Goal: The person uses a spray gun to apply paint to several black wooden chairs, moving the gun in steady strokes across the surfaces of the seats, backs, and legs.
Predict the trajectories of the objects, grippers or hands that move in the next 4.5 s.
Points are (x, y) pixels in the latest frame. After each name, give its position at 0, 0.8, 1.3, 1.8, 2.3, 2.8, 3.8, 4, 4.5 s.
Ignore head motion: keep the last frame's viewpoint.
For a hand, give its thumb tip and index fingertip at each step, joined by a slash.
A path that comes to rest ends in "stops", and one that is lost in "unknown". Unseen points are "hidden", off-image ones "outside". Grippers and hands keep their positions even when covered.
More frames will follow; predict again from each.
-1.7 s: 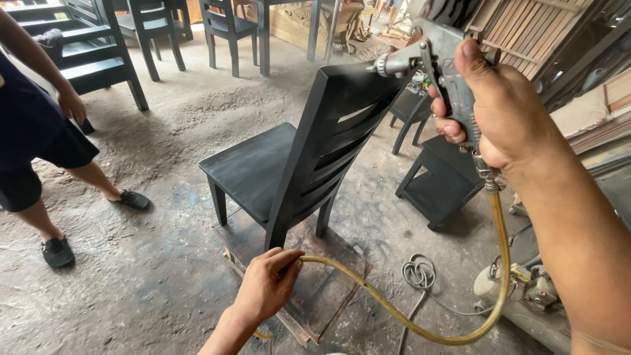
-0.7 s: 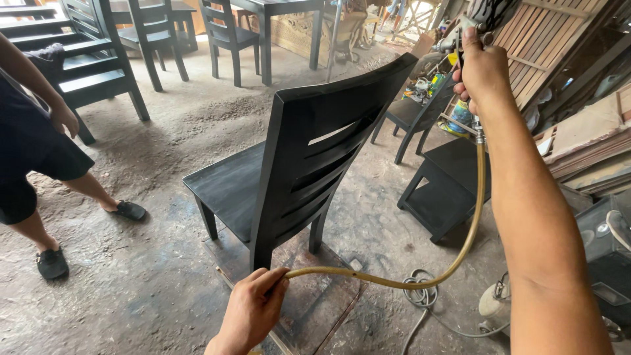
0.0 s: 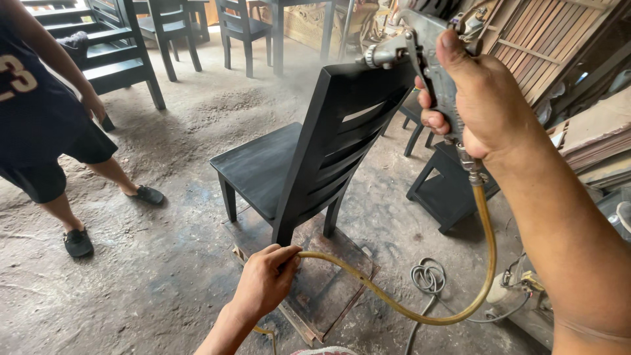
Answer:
metal spray gun with paint cup: (430, 45) (505, 132) (411, 191) (373, 233) (363, 225) (461, 141) (443, 180) (403, 209) (349, 233)
yellow air hose: (375, 289) (383, 315) (405, 297) (412, 285) (415, 281) (436, 265) (425, 264) (419, 270) (418, 280)
left hand: (297, 258)/(300, 249) (285, 325)/(288, 307) (375, 316)/(368, 320) (405, 307)/(400, 309) (402, 295)/(397, 306) (408, 278)/(402, 290) (409, 286)/(404, 292) (407, 290)/(403, 292) (409, 297)/(402, 299)
right hand: (456, 33)/(425, 73) (523, 115)/(502, 126) (416, 218)/(416, 207) (384, 248)/(382, 234) (381, 240)/(380, 230) (476, 174)/(471, 168) (450, 205)/(442, 182) (412, 227)/(408, 206) (367, 243)/(367, 232)

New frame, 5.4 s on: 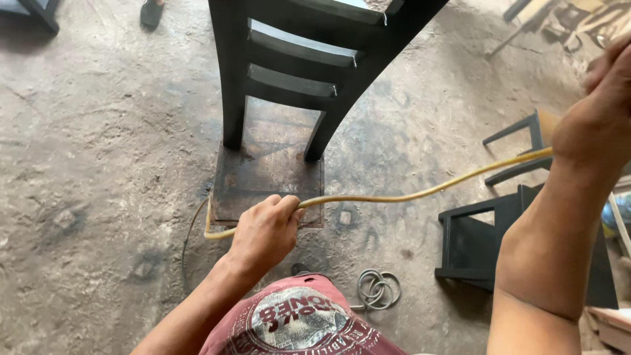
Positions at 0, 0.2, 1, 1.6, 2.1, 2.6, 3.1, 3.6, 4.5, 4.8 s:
metal spray gun with paint cup: (478, 79) (568, 17) (366, 150) (587, 6) (555, 129) (493, 38) outside outside (445, 18) outside
yellow air hose: (380, 199) (394, 182) (388, 194) (420, 165) (336, 194) (299, 204) (281, 183) (257, 180) (250, 185) (207, 175)
left hand: (300, 211)/(292, 212) (332, 199)/(324, 201) (371, 199)/(363, 201) (364, 175)/(357, 178) (247, 187)/(245, 183) (222, 179)/(220, 178) (193, 163)/(195, 159) (191, 173)/(190, 174) (191, 166)/(196, 161) (158, 158)/(163, 154)
right hand: (597, 75)/(568, 90) (552, 70)/(548, 72) (378, 163)/(386, 153) (577, 61)/(577, 47) (564, 36)/(548, 48) (480, 70)/(481, 96) outside/(507, 27) outside (427, 48)/(404, 56) outside/(247, 1)

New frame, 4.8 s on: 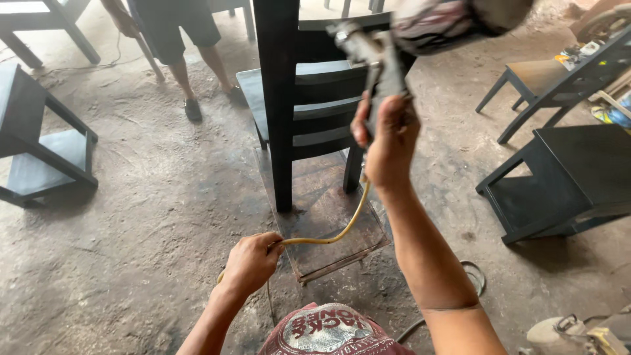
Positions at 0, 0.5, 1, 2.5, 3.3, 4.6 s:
metal spray gun with paint cup: (389, 61) (456, 57) (422, 50) (395, 95) (357, 79) (411, 104)
yellow air hose: (325, 242) (325, 248) (336, 262) (318, 260) (325, 274) (318, 269)
left hand: (283, 245)/(281, 241) (274, 245)/(273, 238) (278, 248)/(278, 240) (272, 249)/(272, 244) stops
right hand: (396, 103)/(368, 99) (457, 78)/(433, 89) (444, 38)/(423, 76) (393, 117)/(376, 123) (366, 93)/(355, 118) (408, 118)/(394, 129)

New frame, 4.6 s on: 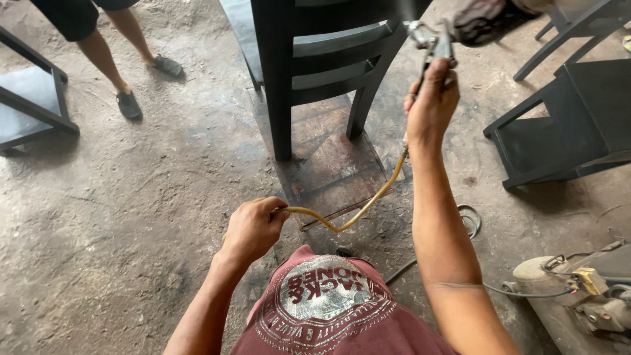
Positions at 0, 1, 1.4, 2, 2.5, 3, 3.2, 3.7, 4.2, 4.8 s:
metal spray gun with paint cup: (442, 44) (434, 48) (383, 64) (393, 49) (395, 52) (415, 82) (422, 96) (330, 128) (395, 176) (296, 202)
yellow air hose: (335, 229) (339, 234) (338, 247) (340, 244) (337, 244) (327, 238) (316, 234) (316, 233) (272, 269) (160, 275)
left hand: (287, 213)/(284, 206) (288, 215)/(286, 210) (289, 216)/(287, 210) (289, 215)/(287, 209) (290, 215)/(288, 210) (289, 219)/(287, 216) (287, 217)/(284, 216) (288, 219)/(285, 219) (249, 257)/(246, 250) (137, 229)/(143, 221)
right hand: (439, 62)/(418, 76) (423, 61)/(416, 79) (384, 77)/(375, 100) (394, 63)/(383, 86) (398, 66)/(385, 90) (405, 105)/(395, 112) (411, 111)/(400, 119) (334, 152)/(329, 152) (381, 190)/(376, 190) (280, 227)/(280, 227)

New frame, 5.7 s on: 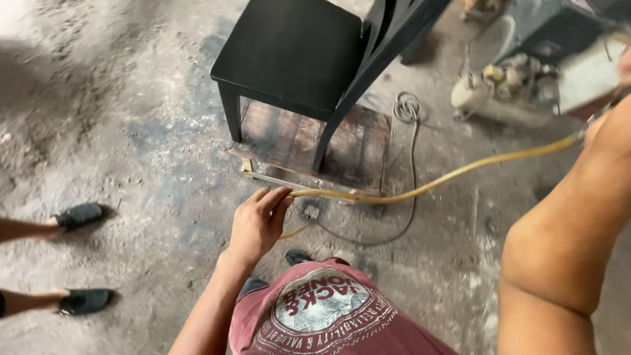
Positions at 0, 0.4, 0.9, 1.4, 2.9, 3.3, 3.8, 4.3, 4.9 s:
metal spray gun with paint cup: (609, 102) (539, 30) (397, 119) (331, 181) (463, 86) (548, 50) (485, 106) (397, 89) (347, 83)
yellow air hose: (380, 200) (346, 224) (308, 236) (297, 213) (342, 202) (362, 201) (336, 189) (316, 178) (307, 181)
left hand: (289, 200)/(289, 191) (268, 203)/(269, 195) (262, 206)/(263, 203) (271, 208)/(272, 204) (289, 171)/(291, 164) (291, 178)/(294, 170) (283, 152)/(283, 147) (273, 158)/(273, 153) (274, 165)/(273, 162)
right hand: outside/(623, 79) (531, 59)/(521, 63) (383, 154)/(391, 160) (321, 196)/(338, 185) (451, 100)/(464, 117) (524, 48)/(528, 60) (471, 121)/(468, 118) (387, 105)/(382, 112) (337, 103)/(336, 109)

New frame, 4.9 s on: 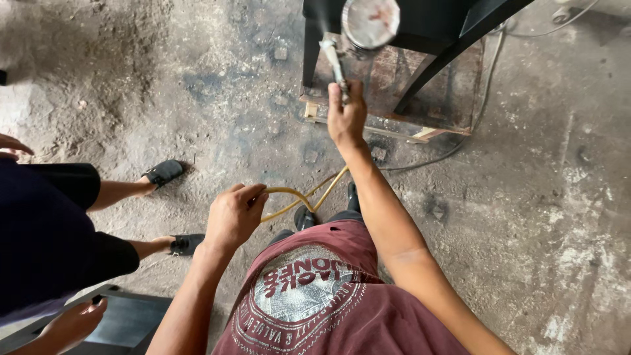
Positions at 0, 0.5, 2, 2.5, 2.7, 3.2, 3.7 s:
metal spray gun with paint cup: (347, 51) (438, 109) (385, 123) (333, 140) (321, 139) (342, 152) (364, 175)
yellow air hose: (308, 205) (316, 191) (313, 214) (317, 228) (319, 236) (318, 250) (299, 246)
left hand: (265, 195)/(264, 187) (284, 188)/(284, 183) (291, 206)/(289, 204) (294, 241)/(292, 240) (298, 250)/(296, 252) (289, 257)/(286, 252) (255, 244)/(257, 240)
right hand: (335, 86)/(336, 90) (406, 129)/(409, 124) (371, 147)/(373, 140) (329, 163)/(339, 135) (323, 162)/(333, 144) (336, 183)/(346, 165) (346, 196)/(368, 173)

